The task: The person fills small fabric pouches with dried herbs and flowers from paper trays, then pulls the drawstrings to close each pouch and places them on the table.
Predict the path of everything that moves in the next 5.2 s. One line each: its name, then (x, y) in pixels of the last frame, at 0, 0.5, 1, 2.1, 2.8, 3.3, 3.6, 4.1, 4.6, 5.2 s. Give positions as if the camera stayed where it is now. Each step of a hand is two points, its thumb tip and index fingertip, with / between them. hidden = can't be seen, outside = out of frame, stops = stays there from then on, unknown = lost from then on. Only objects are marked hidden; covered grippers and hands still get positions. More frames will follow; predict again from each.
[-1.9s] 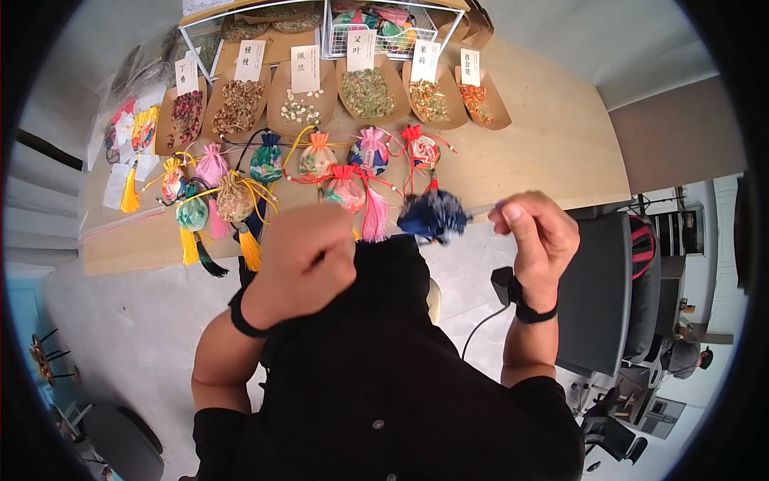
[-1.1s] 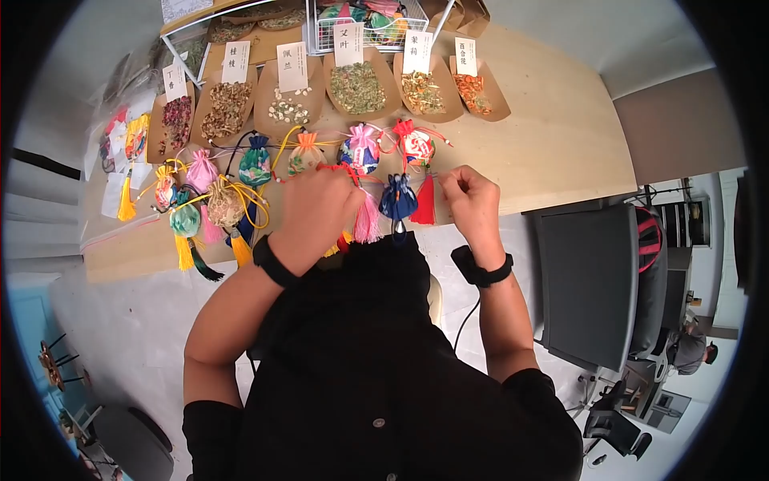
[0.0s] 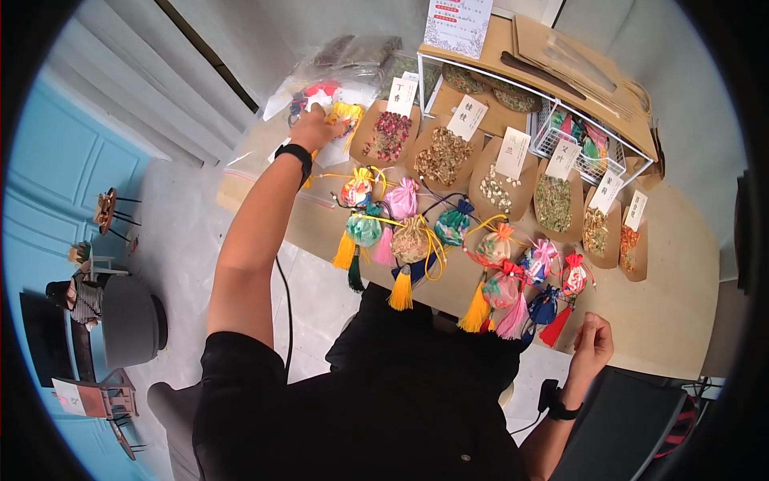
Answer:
yellow-topped patterned drawstring pouch: (342, 118) (330, 110) (524, 245) (626, 301) (629, 278) (626, 276) (623, 275) (623, 275) (622, 272) (624, 251)
left hand: (342, 128)/(318, 116) (320, 107)/(317, 115) (492, 223)/(489, 220) (614, 317)/(632, 279) (619, 291)/(642, 249) (616, 289)/(634, 249) (613, 289)/(630, 249) (613, 288)/(628, 251) (613, 285)/(625, 248) (618, 265)/(622, 230)
right hand: (591, 317)/(586, 319) (588, 304)/(584, 306) (559, 281)/(585, 250) (634, 306)/(640, 301) (635, 259)/(645, 238) (627, 260)/(636, 235) (628, 257)/(637, 229) (625, 259)/(627, 238) (625, 258)/(628, 240) (641, 250)/(641, 241)

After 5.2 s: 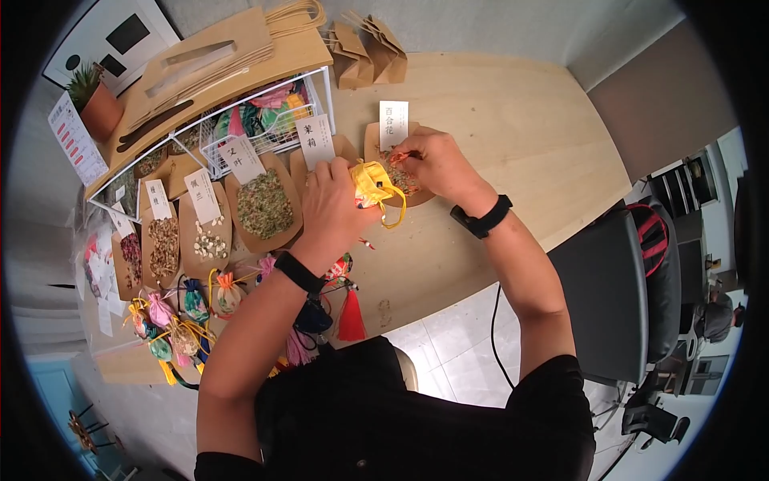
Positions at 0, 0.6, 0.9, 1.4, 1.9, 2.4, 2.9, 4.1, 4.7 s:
yellow-topped patterned drawstring pouch: (371, 186) (384, 170) (390, 191) (373, 190) (368, 189) (376, 204) (377, 199) (366, 174) (371, 181)
bunch of dried orange petals: (400, 158) (418, 145) (410, 158) (410, 176) (408, 187) (408, 187) (408, 187) (408, 187) (405, 179)
left hand: (373, 208)/(348, 170) (383, 191)/(359, 150) (388, 195)/(366, 147) (380, 205)/(344, 151) (376, 206)/(333, 162) (388, 235)/(349, 186) (398, 227)/(356, 180) (391, 204)/(364, 170) (394, 212)/(360, 180)
right hand: (405, 162)/(397, 152) (418, 150)/(411, 141) (414, 159)/(408, 152) (418, 163)/(414, 153) (402, 215)/(402, 207) (403, 179)/(400, 177) (395, 192)/(398, 189) (428, 224)/(430, 222) (410, 177)/(412, 169)

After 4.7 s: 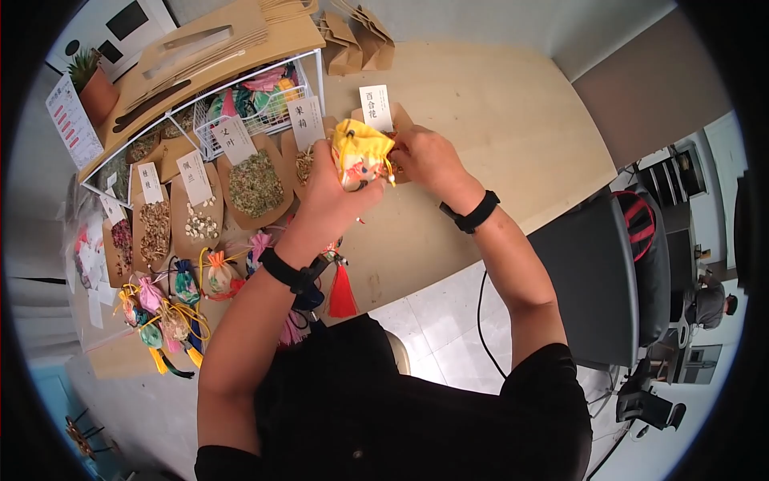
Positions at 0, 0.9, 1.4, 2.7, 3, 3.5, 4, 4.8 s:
yellow-topped patterned drawstring pouch: (361, 153) (365, 165) (377, 160) (379, 152) (367, 150) (365, 154) (365, 156) (369, 168)
bunch of dried orange petals: (394, 150) (391, 146) (419, 123) (392, 133) hidden hidden hidden hidden
left hand: (383, 181)/(350, 153) (366, 189)/(343, 147) (376, 185)/(354, 145) (385, 180)/(355, 144) (375, 176)/(344, 140) (373, 180)/(342, 145) (373, 184)/(342, 145) (370, 195)/(345, 154)
right hand: (397, 154)/(399, 147) (389, 152)/(387, 147) (402, 139)/(401, 127) (403, 132)/(389, 122) (409, 157)/(406, 137) (394, 171)/(396, 155) (400, 173)/(408, 156) (391, 167)/(391, 159)

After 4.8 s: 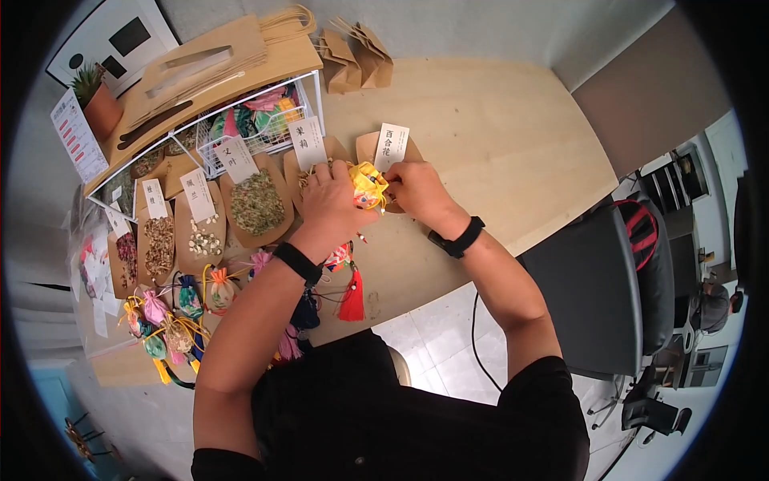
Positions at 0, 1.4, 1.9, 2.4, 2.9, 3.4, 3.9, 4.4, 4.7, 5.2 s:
yellow-topped patterned drawstring pouch: (368, 188) (365, 190) (347, 196) (361, 195) (383, 193) (400, 224) (406, 232) (409, 231) (409, 226) (406, 219)
white label card marked 百合花: (390, 147) (390, 147) (390, 147) (390, 147) (390, 147) (395, 151) (391, 150) (386, 140) (382, 137) (376, 121)
bunch of dried orange petals: hidden (365, 186) (348, 188) hidden hidden hidden hidden hidden hidden hidden
left hand: (369, 215)/(344, 174) (372, 214)/(346, 172) (356, 221)/(326, 177) (365, 223)/(339, 183) (384, 217)/(361, 177) (392, 251)/(382, 204) (398, 258)/(389, 213) (403, 255)/(392, 212) (401, 250)/(391, 207) (402, 245)/(389, 201)
right hand: (390, 186)/(390, 178) (398, 182)/(392, 165) (387, 196)/(380, 177) (385, 186)/(382, 182) (394, 185)/(386, 180) (408, 168)/(411, 151) (402, 146)/(414, 133) (399, 127)/(400, 120) (393, 121)/(392, 117) (387, 101)/(386, 103)

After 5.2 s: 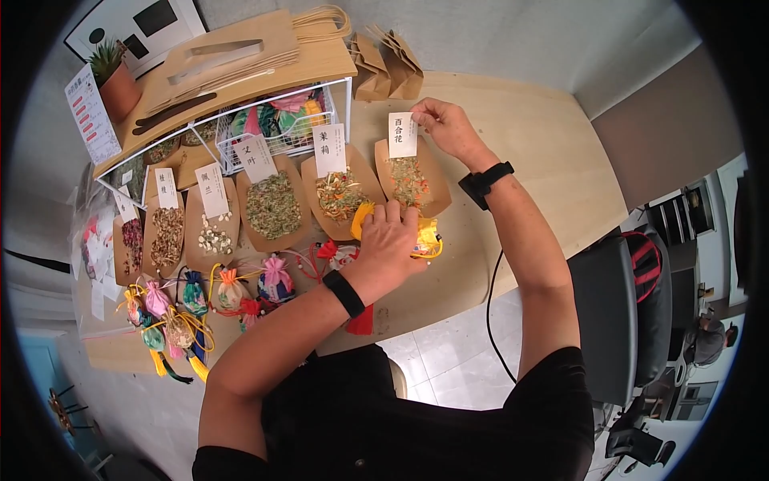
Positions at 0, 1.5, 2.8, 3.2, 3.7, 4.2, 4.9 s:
yellow-topped patterned drawstring pouch: (424, 238) (381, 221) (241, 313) (229, 309) (239, 324) (337, 371) (405, 337)
bunch of dried orange petals: hidden (381, 213) (237, 309) (225, 306) (238, 326) hidden hidden
left hand: (417, 263)/(409, 218) (388, 249)/(354, 201) (265, 336)/(235, 283) (235, 321)/(222, 275) (213, 321)/(207, 321) (282, 384)/(268, 385) (362, 339)/(346, 338)
right hand: (416, 115)/(414, 118) (426, 201)/(418, 185) (262, 336)/(257, 323) (250, 329)/(244, 317) (270, 330)/(267, 320) (399, 351)/(402, 346) (464, 321)/(462, 321)

